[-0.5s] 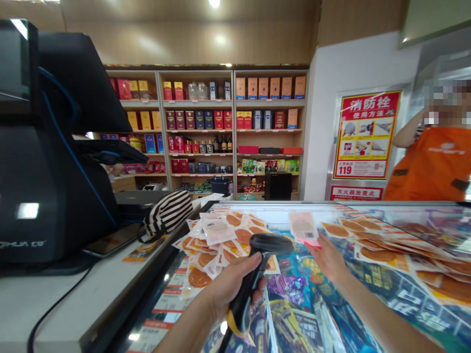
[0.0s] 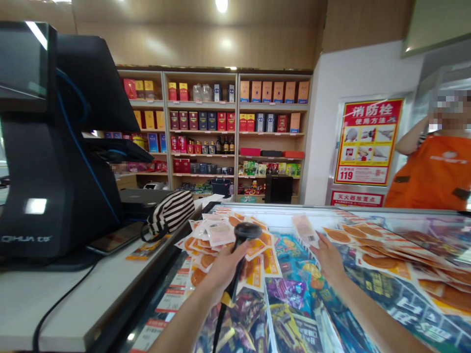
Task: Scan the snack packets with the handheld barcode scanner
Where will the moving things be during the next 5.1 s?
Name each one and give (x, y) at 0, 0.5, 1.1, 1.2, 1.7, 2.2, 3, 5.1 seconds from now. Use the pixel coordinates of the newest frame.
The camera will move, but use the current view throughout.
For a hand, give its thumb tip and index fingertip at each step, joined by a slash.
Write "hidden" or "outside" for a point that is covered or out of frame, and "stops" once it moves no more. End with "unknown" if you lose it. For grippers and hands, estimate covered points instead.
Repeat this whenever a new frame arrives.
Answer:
black handheld barcode scanner: (241, 249) (194, 233) (215, 236) (221, 236) (228, 242) (236, 248) (261, 269) (219, 238)
orange and white snack packet: (305, 230) (257, 235) hidden hidden hidden hidden hidden hidden
orange and white snack packet: (338, 235) (338, 235) (338, 235) (336, 234) (323, 239) (309, 241) (303, 232) hidden
left hand: (249, 242)/(246, 256) (205, 224)/(203, 235) (224, 229)/(220, 244) (229, 230)/(225, 247) (236, 234)/(233, 249) (243, 239)/(240, 255) (262, 256)/(267, 273) (227, 230)/(224, 247)
right hand: (317, 240)/(314, 233) (270, 238)/(264, 230) (328, 238)/(326, 231) (341, 240)/(340, 233) (323, 251)/(329, 247) (317, 249)/(314, 249) (316, 240)/(313, 235) (294, 238)/(293, 230)

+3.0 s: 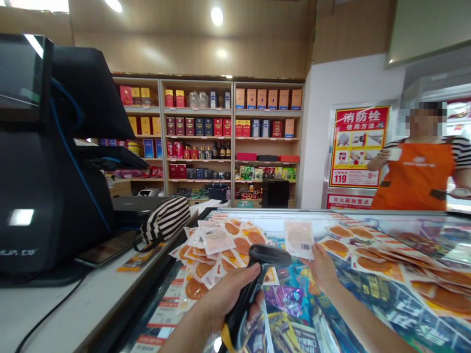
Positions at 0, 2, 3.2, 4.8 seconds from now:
black handheld barcode scanner: (257, 277) (214, 247) (231, 254) (253, 281)
orange and white snack packet: (335, 247) (335, 247) (322, 245) (312, 250)
left hand: (258, 265)/(264, 282) (223, 238)/(220, 255) (238, 246)/(236, 263) (262, 275)/(255, 289)
right hand: (312, 246)/(309, 241) (291, 244)/(290, 236) (329, 252)/(327, 254) (329, 245)/(323, 244)

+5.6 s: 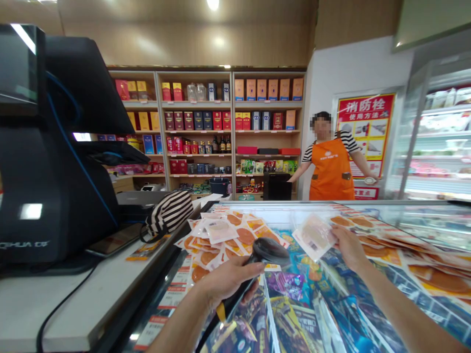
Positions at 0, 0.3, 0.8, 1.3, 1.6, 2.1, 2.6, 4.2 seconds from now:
black handheld barcode scanner: (257, 269) (251, 264) (207, 260) (193, 265) (232, 257) (239, 270) (238, 265) (240, 262)
orange and white snack packet: (314, 236) (315, 235) (274, 232) hidden hidden hidden hidden hidden
orange and white snack packet: (375, 251) (375, 251) (375, 251) (375, 251) (366, 247) (302, 230) (296, 236) hidden
left hand: (264, 263)/(257, 278) (259, 260)/(255, 272) (215, 253)/(210, 269) (204, 256)/(197, 275) (244, 253)/(238, 269) (242, 257)/(241, 272) (241, 253)/(243, 269) (241, 249)/(245, 268)
right hand: (331, 231)/(328, 229) (332, 230)/(329, 230) (284, 234)/(280, 238) (315, 246)/(311, 236) (378, 258)/(363, 246) (312, 227)/(303, 223) (307, 234)/(302, 231) unknown

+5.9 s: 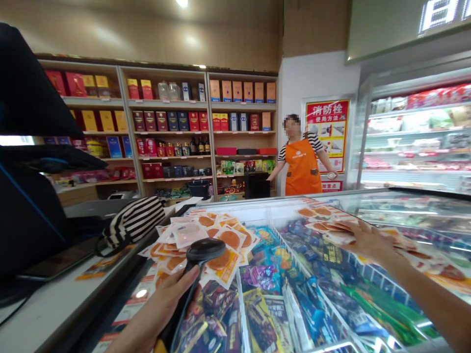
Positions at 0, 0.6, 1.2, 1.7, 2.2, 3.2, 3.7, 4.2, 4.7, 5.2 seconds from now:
black handheld barcode scanner: (194, 273) (188, 277) (163, 287) (177, 285) (199, 278) (198, 281) (193, 274) (121, 283) (124, 292) (186, 284)
orange and white snack packet: hidden (313, 234) (291, 232) (269, 231) (279, 225) (282, 233) (284, 235) (229, 247) hidden hidden
orange and white snack packet: hidden hidden hidden hidden hidden hidden hidden (306, 244) (311, 240) (308, 227)
left hand: (201, 267)/(199, 288) (197, 267)/(196, 284) (171, 276)/(170, 296) (184, 273)/(181, 292) (206, 264)/(207, 280) (204, 277)/(205, 289) (198, 272)/(196, 288) (135, 270)/(134, 289) (141, 280)/(140, 301) (196, 273)/(193, 295)

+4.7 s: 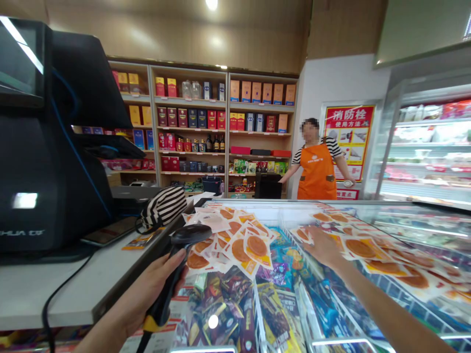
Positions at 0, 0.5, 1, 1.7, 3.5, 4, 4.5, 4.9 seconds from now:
black handheld barcode scanner: (177, 258) (227, 258) (229, 262) (231, 260) (184, 249) (212, 249) (223, 250) (247, 241)
orange and white snack packet: (331, 240) (328, 228) (315, 229) (294, 231) (243, 227) (245, 224) (245, 224) hidden
orange and white snack packet: (303, 234) (303, 234) (303, 234) (303, 234) (303, 234) (302, 234) (297, 230) (292, 227)
left hand: (190, 251)/(188, 267) (236, 250)/(232, 268) (237, 253)/(232, 271) (236, 251)/(233, 268) (193, 240)/(191, 255) (220, 241)/(217, 257) (230, 241)/(227, 256) (253, 233)/(250, 249)
right hand: (303, 243)/(303, 229) (331, 231)/(329, 228) unknown

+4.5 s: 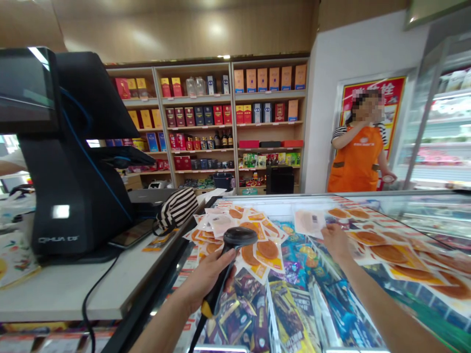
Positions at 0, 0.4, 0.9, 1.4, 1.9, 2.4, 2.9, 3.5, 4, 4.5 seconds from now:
black handheld barcode scanner: (230, 257) (253, 249) (257, 238) (253, 240) (251, 240) (251, 239) (255, 244) (232, 239) (189, 259) (200, 257)
orange and white snack packet: (308, 231) (303, 229) (308, 239) (309, 241) (310, 243) (306, 229) (307, 226) (295, 218) (238, 231) (247, 238)
left hand: (236, 248)/(233, 263) (258, 241)/(256, 256) (261, 230)/(260, 244) (256, 235)/(256, 247) (254, 233)/(254, 246) (252, 232)/(253, 245) (256, 236)/(260, 248) (239, 232)/(238, 245) (195, 249)/(197, 265) (207, 250)/(209, 268)

